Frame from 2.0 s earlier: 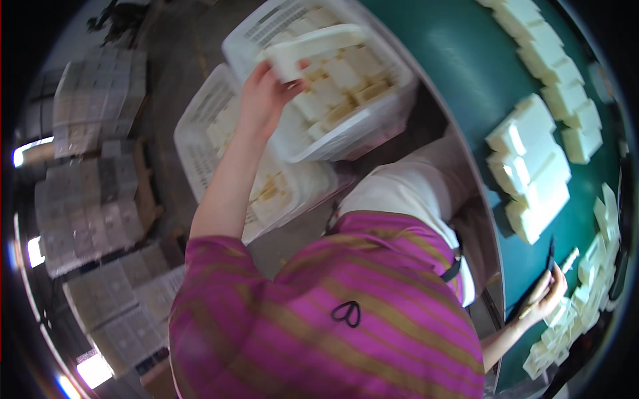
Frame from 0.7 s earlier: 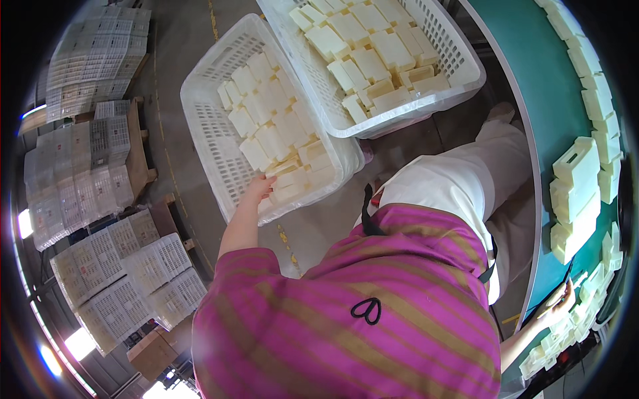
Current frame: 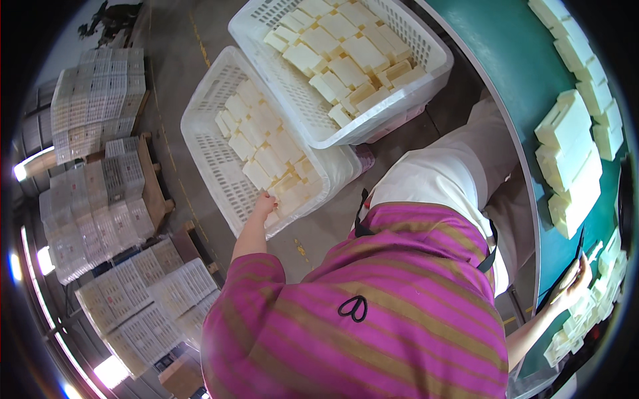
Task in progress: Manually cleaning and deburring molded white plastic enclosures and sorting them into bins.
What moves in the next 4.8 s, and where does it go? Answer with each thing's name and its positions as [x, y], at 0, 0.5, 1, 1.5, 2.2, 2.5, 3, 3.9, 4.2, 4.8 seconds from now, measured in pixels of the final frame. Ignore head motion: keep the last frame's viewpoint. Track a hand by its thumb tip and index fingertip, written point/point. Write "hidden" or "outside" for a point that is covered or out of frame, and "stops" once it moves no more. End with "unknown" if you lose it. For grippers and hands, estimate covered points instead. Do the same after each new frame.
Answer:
white plastic enclosure: [556, 115] [556, 115] [556, 115] [263, 98] [267, 215] [267, 209] [277, 201] hidden hidden hidden
white plastic enclosure: [564, 150] [564, 150] [564, 150] [564, 150] [564, 150] [564, 150] [564, 150] [547, 75] stops
pair of white plastic enclosures: [576, 198] [576, 198] [576, 198] [576, 198] [576, 198] [576, 198] [576, 198] [576, 198] [579, 185] [375, 41]
left hand: [275, 197]/[274, 196] [274, 198]/[273, 198] [551, 118]/[544, 84] [263, 101]/[265, 95] [263, 217]/[268, 204] [271, 210]/[262, 210] [270, 192]/[257, 190] [546, 68]/[554, 39] [577, 183]/[580, 118] [345, 48]/[329, 16]

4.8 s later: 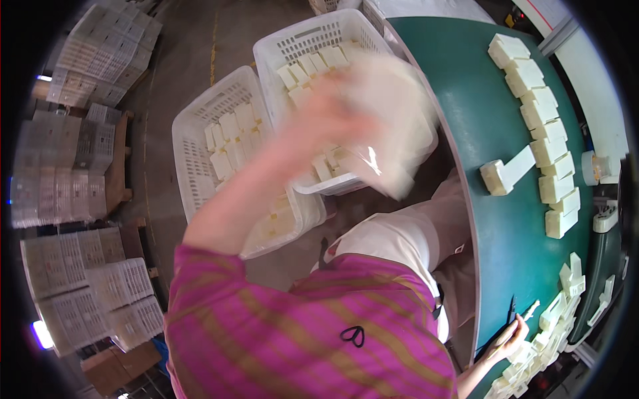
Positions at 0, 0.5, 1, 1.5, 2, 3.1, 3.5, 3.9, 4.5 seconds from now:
pair of white plastic enclosures: [387, 125] [249, 111] hidden hidden hidden hidden hidden hidden hidden
pair of white plastic enclosures: [508, 50] [508, 50] [508, 50] [509, 52] [500, 51] [333, 128] [336, 124] [344, 119] [344, 119]
pair of white plastic enclosures: [524, 77] [524, 77] [524, 77] [524, 77] [524, 77] [524, 77] [524, 77] [524, 77] [497, 53]
black cutting pliers: [511, 313] [516, 320] [508, 326] [496, 319] [497, 318] [502, 322] [501, 324] [498, 323] [498, 317]
wooden stick with cloth tip: [519, 323] [522, 329] [515, 334] [507, 329] stops
left hand: [363, 124]/[356, 86] [247, 111]/[240, 108] [229, 85]/[216, 84] [507, 35]/[502, 22] [503, 48]/[500, 39] [334, 131]/[319, 128] [337, 128]/[322, 123] [465, 34]/[466, 21] [489, 38]/[485, 31]
right hand: [517, 322]/[519, 317] [521, 326]/[525, 320] [513, 332]/[517, 326] [502, 331]/[506, 325] stops

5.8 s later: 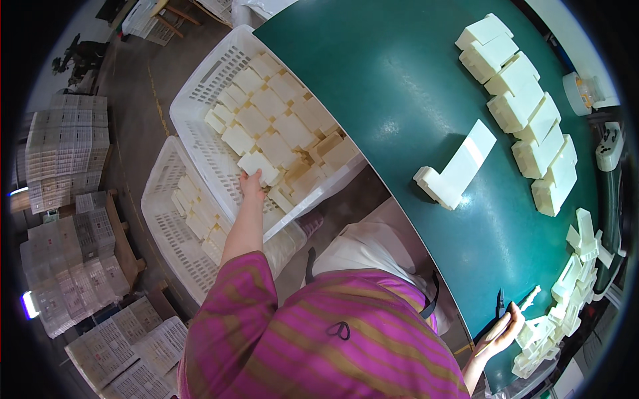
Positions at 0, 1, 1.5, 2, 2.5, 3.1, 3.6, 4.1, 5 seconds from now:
pair of white plastic enclosures: [486, 47] [489, 50] outside [344, 155] hidden hidden hidden hidden hidden
pair of white plastic enclosures: [513, 91] [513, 91] [513, 91] [513, 91] [513, 91] [514, 95] [249, 47] [304, 189] hidden
left hand: [260, 170]/[250, 166] [492, 43]/[473, 12] outside [336, 163]/[343, 141] [315, 158]/[314, 159] [520, 94]/[504, 57] [237, 55]/[230, 32] [297, 197]/[301, 174] [478, 120]/[514, 132]

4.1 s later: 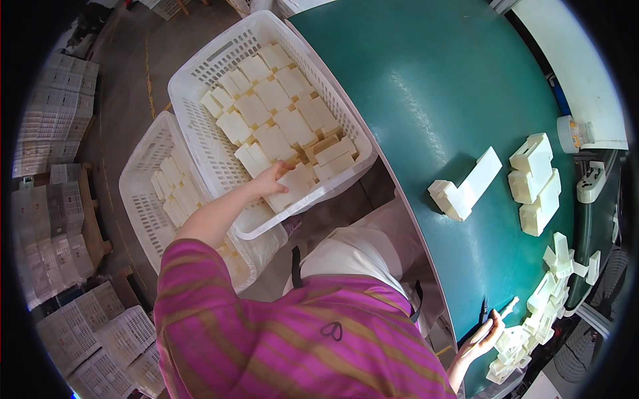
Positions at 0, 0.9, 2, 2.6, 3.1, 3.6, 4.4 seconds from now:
white plastic enclosure: [528, 152] [528, 152] [268, 119] [325, 139] [325, 140] [326, 143] [332, 144]
left hand: [286, 192]/[292, 170] [495, 142]/[522, 156] [269, 109]/[278, 94] [327, 132]/[333, 124] [326, 126]/[327, 125] [322, 132]/[327, 128] [323, 133]/[326, 126]

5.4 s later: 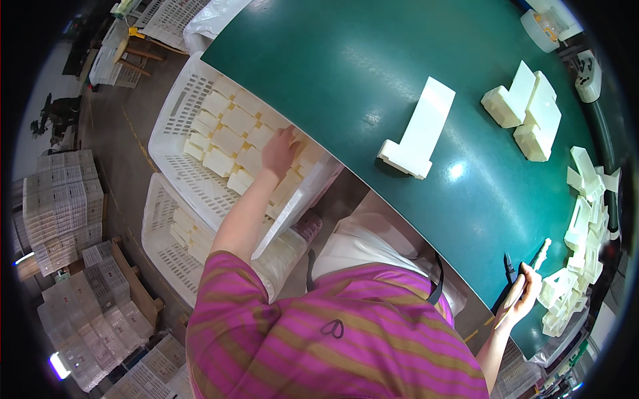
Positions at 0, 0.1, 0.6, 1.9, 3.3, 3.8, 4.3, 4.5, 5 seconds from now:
white plastic enclosure: [509, 97] [509, 97] [509, 97] outside [276, 188] stops
left hand: [295, 143]/[295, 132] [284, 149]/[283, 141] [284, 188]/[280, 176] outside [274, 185]/[268, 181] [271, 186]/[266, 179] [268, 191]/[268, 180] [261, 193]/[257, 183] [267, 198]/[265, 207]

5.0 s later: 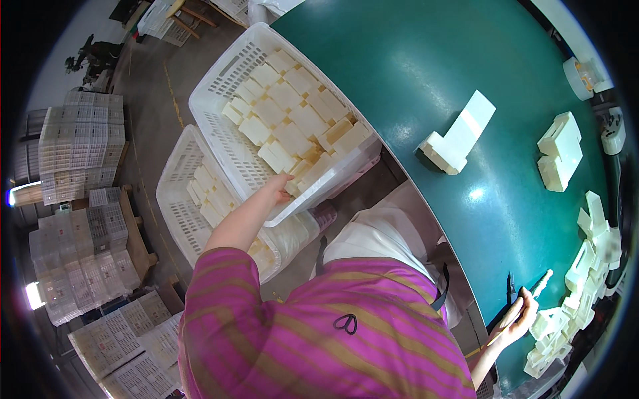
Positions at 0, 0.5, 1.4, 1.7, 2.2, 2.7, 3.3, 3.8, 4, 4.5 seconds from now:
white plastic enclosure: [556, 134] [556, 134] [556, 134] [556, 134] [556, 134] [555, 129] [249, 118] [288, 190] stops
left hand: [293, 176]/[288, 185] [294, 176]/[295, 184] [299, 183]/[297, 178] [298, 181]/[295, 174] [283, 154]/[277, 150] [559, 130]/[548, 100] [241, 104]/[254, 103] [285, 184]/[281, 186] [288, 186]/[286, 189] [287, 181]/[275, 188]

